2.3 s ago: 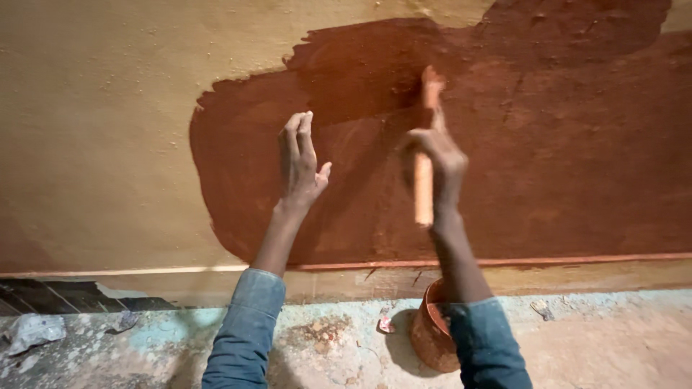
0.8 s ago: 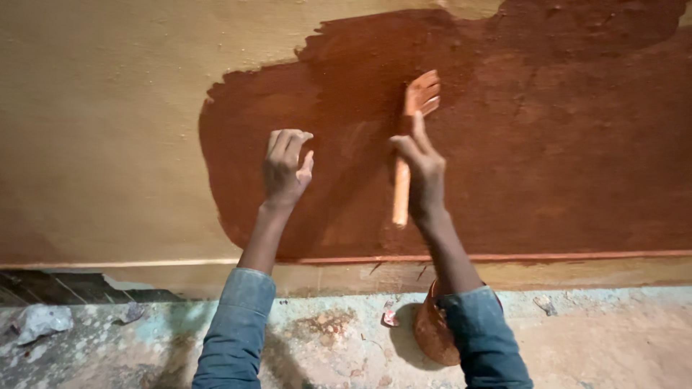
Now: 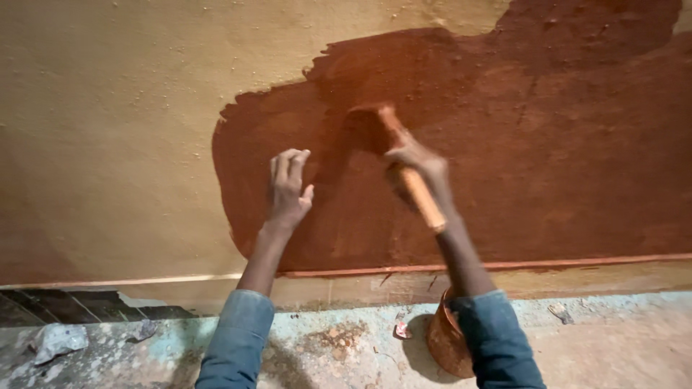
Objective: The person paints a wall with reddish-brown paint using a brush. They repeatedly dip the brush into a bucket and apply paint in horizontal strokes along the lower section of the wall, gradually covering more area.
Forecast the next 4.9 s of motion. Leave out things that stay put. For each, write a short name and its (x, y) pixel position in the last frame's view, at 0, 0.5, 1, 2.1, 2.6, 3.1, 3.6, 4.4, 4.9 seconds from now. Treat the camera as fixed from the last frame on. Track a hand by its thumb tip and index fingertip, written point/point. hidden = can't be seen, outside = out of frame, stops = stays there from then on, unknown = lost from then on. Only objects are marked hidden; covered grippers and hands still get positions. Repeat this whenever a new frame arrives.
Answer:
paintbrush with wooden handle: (404, 162) (489, 142) (370, 184) (515, 138) (428, 164) (400, 181) (405, 168) (456, 137) (422, 157)
left hand: (311, 186)/(308, 150) (322, 191)/(320, 149) (311, 184)/(305, 142) (307, 187)/(305, 147) (307, 189)/(308, 149) (313, 194)/(312, 154) (288, 202)/(290, 158) (276, 222)/(249, 171) (314, 233)/(303, 173)
right hand: (386, 166)/(382, 155) (470, 137)/(474, 133) (359, 191)/(355, 184) (500, 132)/(498, 134) (415, 166)/(411, 161) (379, 184)/(384, 176) (388, 172)/(391, 164) (440, 134)/(448, 127) (398, 152)/(407, 147)

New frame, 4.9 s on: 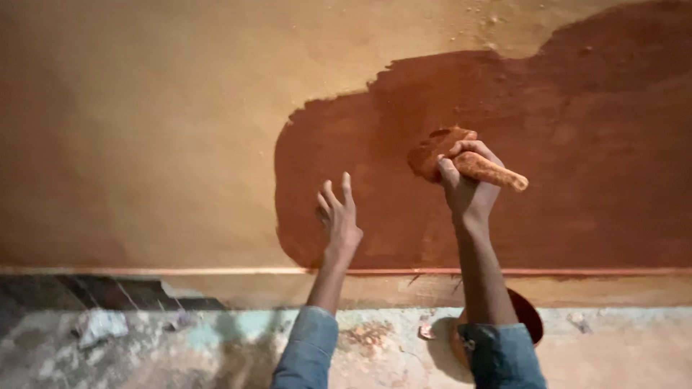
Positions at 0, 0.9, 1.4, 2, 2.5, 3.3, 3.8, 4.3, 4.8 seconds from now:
paintbrush with wooden handle: (463, 161) (451, 189) (491, 188) (403, 191) (477, 185) (465, 199) (490, 197) (526, 197) (444, 206)
left hand: (349, 230)/(343, 175) (356, 207)/(348, 155) (367, 205)/(362, 154) (352, 199)/(337, 156) (365, 208)/(357, 158) (382, 216)/(382, 165) (379, 218)/(376, 165) (380, 218)/(373, 165) (373, 216)/(364, 166)
right hand: (441, 156)/(450, 152) (439, 192)/(445, 188) (475, 178)/(482, 180) (387, 190)/(393, 188) (465, 183)/(469, 180) (448, 200)/(455, 197) (470, 196)/(478, 190) (513, 187)/(524, 188) (428, 206)/(437, 201)

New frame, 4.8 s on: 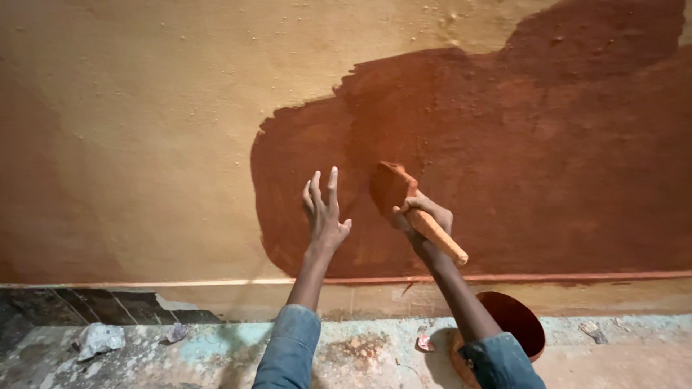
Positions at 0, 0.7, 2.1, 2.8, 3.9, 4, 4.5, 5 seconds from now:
paintbrush with wooden handle: (413, 210) (496, 200) (458, 189) (398, 201) (491, 182) (483, 188) (458, 206) (546, 295)
left hand: (351, 222)/(335, 171) (348, 225)/(336, 175) (339, 211)/(332, 155) (342, 196)/(337, 135) (342, 206)/(338, 149) (343, 207)/(340, 150) (361, 225)/(370, 172) (433, 311)/(443, 273)
right hand: (398, 210)/(405, 205) (476, 194)/(485, 190) (442, 183)/(447, 180) (393, 208)/(391, 198) (476, 174)/(483, 173) (463, 179)/(471, 175) (439, 207)/(445, 202) (531, 294)/(538, 289)

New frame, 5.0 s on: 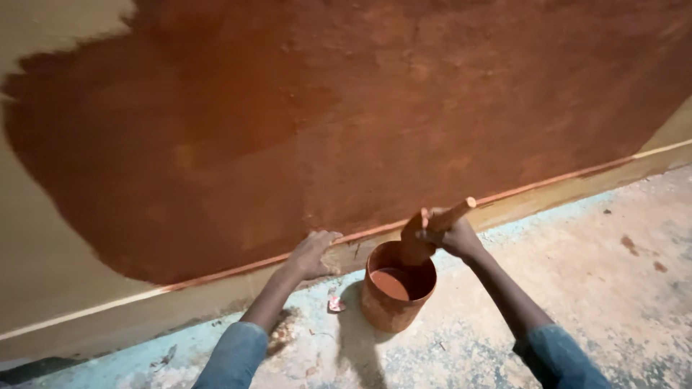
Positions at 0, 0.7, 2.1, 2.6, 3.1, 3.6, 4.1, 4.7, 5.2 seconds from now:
paintbrush with wooden handle: (432, 228) (402, 266) (442, 304) (391, 225) (226, 101) (204, 96) (217, 109) (152, 105) (153, 125)
left hand: (338, 274)/(340, 233) (381, 289)/(383, 256) (361, 280)/(364, 240) (241, 191)/(185, 137) (141, 150)/(52, 79) (137, 153)/(61, 68) (110, 156)/(30, 45) (79, 157)/(52, 69) (52, 157)/outside
right hand: (420, 231)/(426, 224) (402, 276)/(398, 268) (445, 313)/(441, 310) (382, 230)/(375, 220) (193, 97)/(206, 94) (174, 91)/(187, 92) (188, 98)/(190, 93) (146, 119)/(124, 106) (139, 130)/(130, 121)

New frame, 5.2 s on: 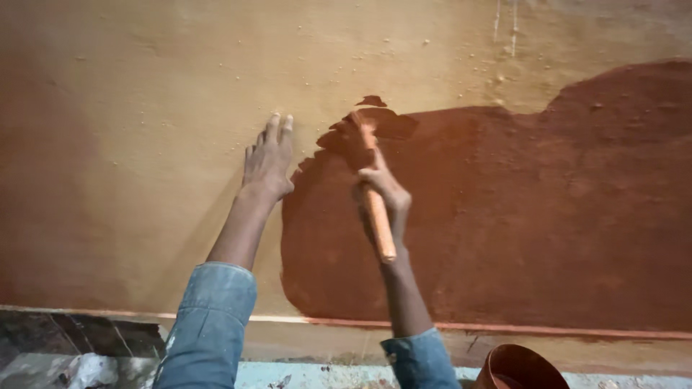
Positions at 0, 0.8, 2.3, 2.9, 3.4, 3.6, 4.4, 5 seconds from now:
paintbrush with wooden handle: (371, 182) (351, 200) (318, 218) (415, 192) (344, 254) (359, 278) (386, 216) (426, 197)
left hand: (287, 186)/(287, 116) (258, 164)/(297, 115) (253, 206)/(256, 156) (277, 241)/(265, 187) (291, 240)/(288, 186) (290, 240)/(303, 194) (298, 238)/(299, 199) (292, 234)/(289, 203)
right hand: (360, 183)/(359, 176) (345, 208)/(338, 205) (303, 223)/(308, 220) (403, 191)/(403, 188) (349, 267)/(340, 263) (363, 285)/(362, 283) (374, 221)/(380, 214) (409, 195)/(414, 179)

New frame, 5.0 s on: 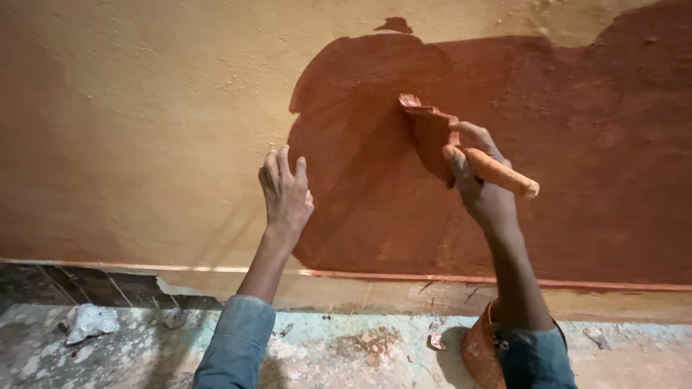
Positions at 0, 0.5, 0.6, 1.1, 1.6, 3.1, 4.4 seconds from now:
paintbrush with wooden handle: (463, 151) (418, 173) (398, 184) (420, 188) (470, 157) (438, 189) (524, 193)
left hand: (302, 192)/(299, 159) (316, 192)/(311, 166) (315, 195)/(312, 168) (321, 207)/(323, 158) (322, 205)/(322, 157) (318, 205)/(333, 161) (354, 242)/(363, 188)
right hand: (445, 149)/(449, 132) (399, 175)/(406, 178) (377, 194)/(385, 196) (411, 183)/(411, 191) (460, 161)/(447, 168) (424, 206)/(419, 200) (503, 204)/(503, 202)

